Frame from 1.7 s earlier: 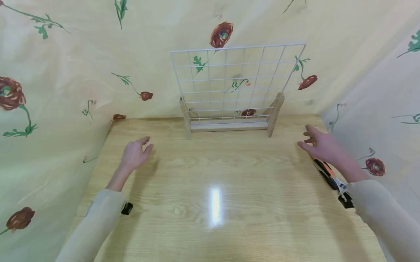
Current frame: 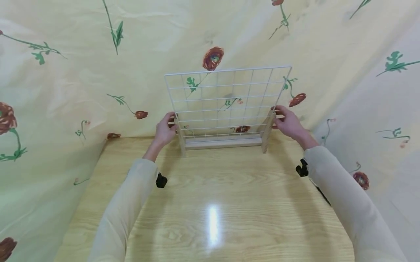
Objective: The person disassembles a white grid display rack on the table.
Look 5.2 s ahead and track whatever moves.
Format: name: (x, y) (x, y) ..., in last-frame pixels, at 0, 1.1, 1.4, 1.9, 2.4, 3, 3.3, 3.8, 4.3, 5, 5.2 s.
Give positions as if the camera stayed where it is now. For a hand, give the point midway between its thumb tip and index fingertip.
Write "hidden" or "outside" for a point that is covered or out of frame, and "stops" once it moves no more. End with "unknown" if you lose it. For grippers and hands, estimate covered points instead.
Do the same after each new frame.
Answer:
white wire grid panel: (226, 106) (225, 109) (224, 111) (223, 114) (221, 117) (220, 120) (219, 122) (218, 123) (217, 125) (214, 129) (213, 130)
wooden rack base: (224, 143) (223, 145) (223, 147) (222, 151) (221, 153) (220, 157) (220, 158) (219, 160) (218, 161) (216, 164) (216, 165)
left hand: (184, 120) (181, 124) (180, 127) (178, 131) (177, 135) (176, 140) (175, 142) (174, 145) (172, 149) (169, 154) (168, 155)
right hand: (280, 113) (279, 117) (278, 118) (278, 122) (278, 124) (277, 126) (276, 126) (275, 126) (274, 129) (273, 133) (273, 134)

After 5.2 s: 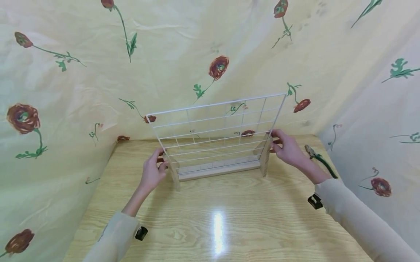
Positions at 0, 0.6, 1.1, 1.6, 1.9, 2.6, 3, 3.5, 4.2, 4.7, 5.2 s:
white wire grid panel: (218, 135) (216, 137) (215, 139) (213, 141) (211, 142) (210, 144) (207, 146) (206, 148) (204, 150) (203, 153) (201, 155)
wooden rack base: (220, 169) (218, 172) (217, 174) (215, 175) (215, 177) (213, 178) (211, 181) (210, 182) (209, 186) (208, 188) (207, 189)
left hand: (174, 157) (172, 161) (170, 163) (168, 167) (166, 169) (164, 173) (162, 176) (160, 180) (157, 185) (156, 189) (154, 192)
right hand: (276, 139) (274, 141) (273, 143) (271, 144) (270, 145) (268, 146) (267, 147) (265, 148) (263, 150) stops

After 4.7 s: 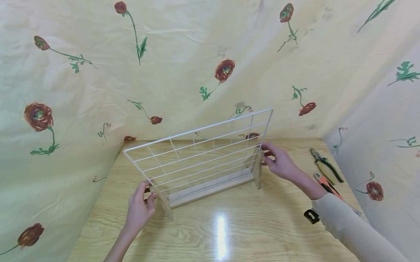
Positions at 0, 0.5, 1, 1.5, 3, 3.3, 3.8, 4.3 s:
white wire grid panel: (207, 154) (206, 156) (206, 155) (206, 155) (205, 151) (203, 145) (203, 137) (202, 128)
right hand: (266, 153) (265, 154) (266, 152) (219, 168) (211, 155) (210, 152) (209, 145) (208, 137)

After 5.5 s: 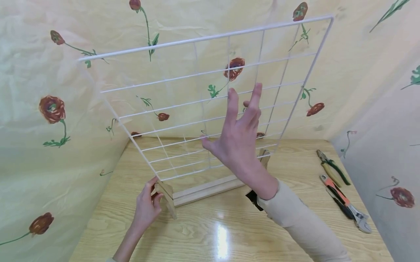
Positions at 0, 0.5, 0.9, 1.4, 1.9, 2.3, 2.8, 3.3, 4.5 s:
white wire grid panel: (213, 108) (237, 119) (253, 129) (256, 138) (258, 141) (259, 144) (259, 147) (259, 149) (259, 152)
wooden rack base: (217, 188) (216, 187) (215, 185) (212, 185) (209, 185) (208, 184) (207, 183) (204, 181) (196, 178)
left hand: (166, 186) (166, 187) (166, 188) (165, 188) (164, 190) (163, 192) (162, 193) (162, 193) (159, 200)
right hand: (221, 114) (242, 125) (256, 132) (259, 138) (259, 143) (261, 144) (260, 148) (260, 149) (260, 151)

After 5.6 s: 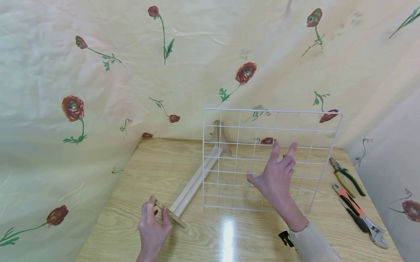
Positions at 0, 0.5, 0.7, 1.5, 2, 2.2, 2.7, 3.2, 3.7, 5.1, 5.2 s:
white wire grid panel: (265, 162) (263, 163) (263, 165) (262, 171) (262, 174) (262, 174) (263, 175) (263, 176) (264, 179) (263, 184) (262, 184)
left hand: (166, 203) (165, 203) (165, 204) (165, 205) (165, 205) (165, 205) (165, 206) (170, 206) (174, 205) (180, 201) (180, 201)
right hand: (268, 160) (266, 162) (267, 162) (266, 166) (267, 168) (267, 169) (268, 171) (268, 172) (269, 173) (267, 177) (267, 177)

